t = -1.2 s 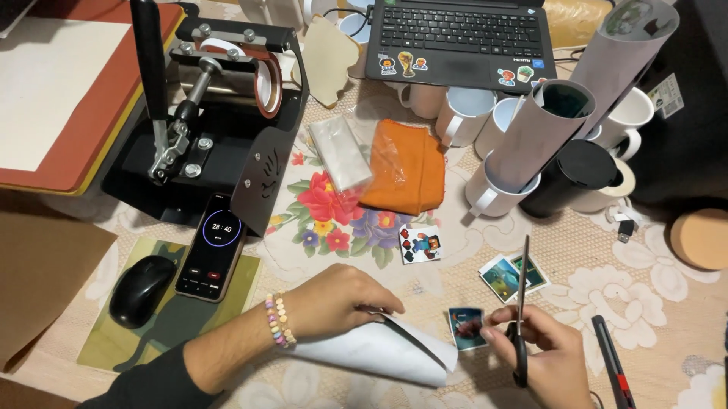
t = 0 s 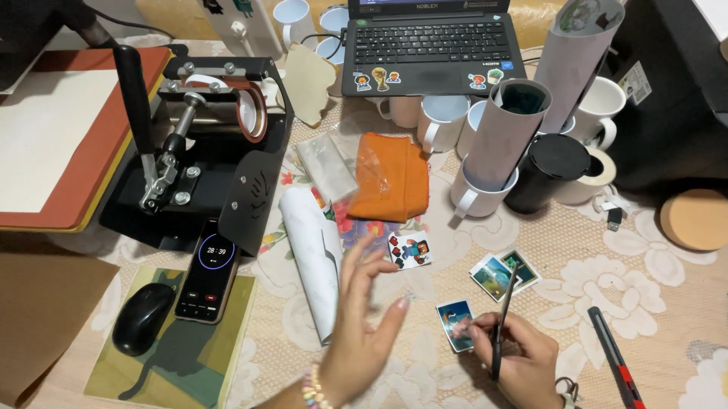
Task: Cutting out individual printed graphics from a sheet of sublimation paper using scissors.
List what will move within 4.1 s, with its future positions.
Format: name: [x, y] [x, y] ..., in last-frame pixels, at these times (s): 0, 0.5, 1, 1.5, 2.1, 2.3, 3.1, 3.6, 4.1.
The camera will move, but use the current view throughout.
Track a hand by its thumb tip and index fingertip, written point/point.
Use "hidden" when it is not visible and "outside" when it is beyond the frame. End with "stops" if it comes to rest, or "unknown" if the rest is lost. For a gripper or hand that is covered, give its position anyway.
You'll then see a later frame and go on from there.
black-handled scissors: [502, 324] [499, 323] [517, 315] [548, 322] [532, 325] [529, 326] [541, 327] stops
Minecraft character and hearts print: [409, 250] [411, 249] [445, 284] [475, 314] [475, 314] [473, 317] [480, 313] [476, 307] [481, 303]
left hand: [400, 301]/[402, 273] [419, 265]/[391, 231] [439, 292]/[414, 248] [468, 327]/[459, 306] [468, 332]/[456, 305] [462, 319]/[455, 304] [452, 307]/[456, 306] [448, 304]/[444, 291] [440, 299]/[440, 288]
right hand: [472, 329]/[476, 327] [469, 337]/[474, 332] [479, 329]/[492, 325] [502, 326]/[521, 325] [491, 333]/[512, 332] [488, 335]/[509, 336] [498, 332]/[517, 335] stops

